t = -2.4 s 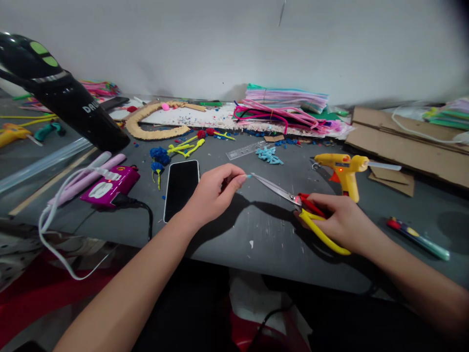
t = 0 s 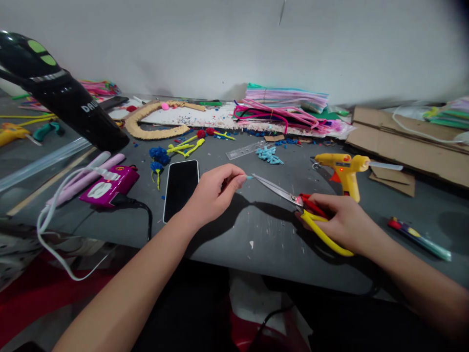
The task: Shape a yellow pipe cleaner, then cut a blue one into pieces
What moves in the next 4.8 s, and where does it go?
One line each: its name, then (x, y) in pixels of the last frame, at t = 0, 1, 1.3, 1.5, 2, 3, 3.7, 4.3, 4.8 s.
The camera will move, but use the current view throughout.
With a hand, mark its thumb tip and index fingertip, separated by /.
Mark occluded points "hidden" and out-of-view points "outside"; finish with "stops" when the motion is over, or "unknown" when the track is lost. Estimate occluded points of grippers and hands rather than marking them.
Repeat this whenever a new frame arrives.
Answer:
short light blue pipe cleaner piece: (248, 177) (247, 177) (247, 176) (248, 178) (247, 177) (247, 178) (246, 179) (245, 178) (149, 204)
left hand: (245, 178)/(243, 184) (245, 178)/(243, 183) (245, 178)/(243, 183) (246, 179)/(244, 184) (246, 180)/(244, 183) (244, 178)/(241, 190) (244, 178)/(241, 190) (242, 176)/(239, 186) (144, 203)/(154, 221)

